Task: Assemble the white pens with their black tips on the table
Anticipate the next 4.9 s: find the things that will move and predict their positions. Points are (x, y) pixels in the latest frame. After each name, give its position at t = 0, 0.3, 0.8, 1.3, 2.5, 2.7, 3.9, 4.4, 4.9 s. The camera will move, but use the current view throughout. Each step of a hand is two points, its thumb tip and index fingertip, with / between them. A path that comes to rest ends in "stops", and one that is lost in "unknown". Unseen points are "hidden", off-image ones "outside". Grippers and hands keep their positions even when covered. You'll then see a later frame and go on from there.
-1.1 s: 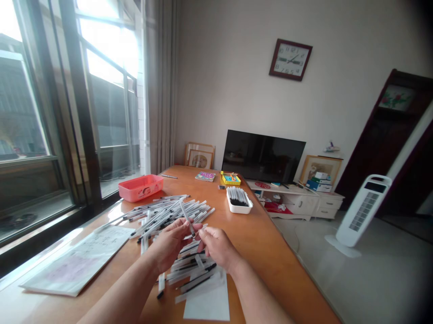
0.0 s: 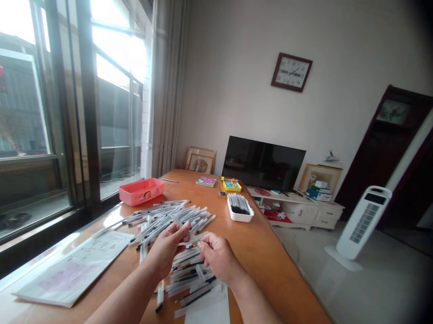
white pen barrel: (184, 229) (186, 231) (186, 231) (189, 232) (167, 219) (168, 221) hidden hidden hidden
left hand: (189, 225)/(186, 232) (188, 224)/(185, 227) (185, 223)/(180, 229) (184, 223)/(178, 229) (165, 213)/(165, 215) (169, 214)/(170, 213) (177, 243)/(179, 241) (182, 244)/(183, 244) (180, 242)/(185, 240)
right hand: (200, 242)/(200, 249) (200, 243)/(201, 251) (201, 245)/(201, 251) (206, 242)/(206, 247) (218, 242)/(217, 244) (217, 244)/(215, 235) (214, 244)/(211, 241) stops

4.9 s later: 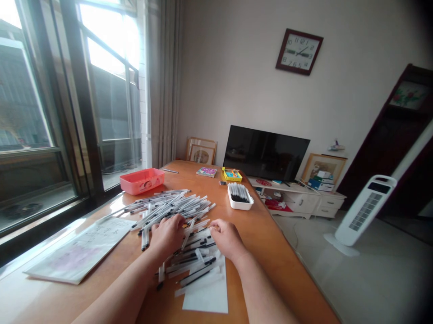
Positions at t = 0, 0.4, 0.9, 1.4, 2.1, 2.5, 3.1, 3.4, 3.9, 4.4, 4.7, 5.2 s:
left hand: (179, 228)/(185, 226) (194, 231)/(193, 232) (191, 220)/(193, 221) (191, 218)/(189, 221) (181, 218)/(181, 221) (182, 216)/(184, 218) (197, 219)/(195, 221) (203, 224)/(200, 227) (207, 223)/(205, 231) (213, 222)/(211, 234) (212, 223)/(211, 233) (210, 225)/(211, 236)
right hand: (212, 229)/(210, 227) (215, 226)/(213, 224) (221, 222)/(218, 223) (189, 256)/(190, 244) (223, 236)/(214, 227) (229, 231)/(221, 226) (228, 210)/(222, 215) (221, 212)/(219, 218) (221, 210)/(218, 220) (224, 210)/(219, 217) (225, 209)/(219, 217) (239, 205)/(233, 210)

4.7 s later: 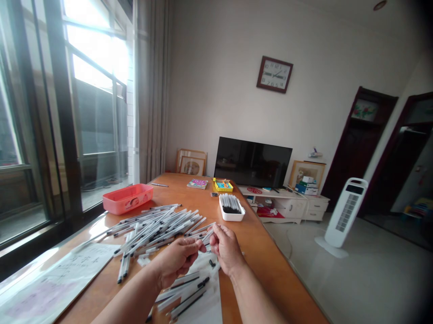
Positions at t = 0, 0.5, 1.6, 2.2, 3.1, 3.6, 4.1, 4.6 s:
white pen barrel: (206, 238) (208, 246) (184, 227) (187, 231) (187, 232) (186, 234) (179, 233) (183, 230)
thin pen refill: hidden hidden (189, 239) (188, 240) (187, 240) (185, 243) (195, 245) hidden
left hand: (204, 240)/(204, 251) (202, 243)/(203, 254) (187, 225)/(187, 228) (187, 226)/(187, 225) (185, 226)/(186, 225) (183, 224)/(183, 229) (175, 221)/(169, 230) (173, 218)/(172, 224)
right hand: (216, 224)/(211, 232) (230, 218)/(225, 224) (197, 236)/(196, 245) (197, 238)/(196, 244) (196, 239)/(197, 245) (195, 244)/(198, 249) (202, 250)/(203, 249) (208, 246)/(205, 238)

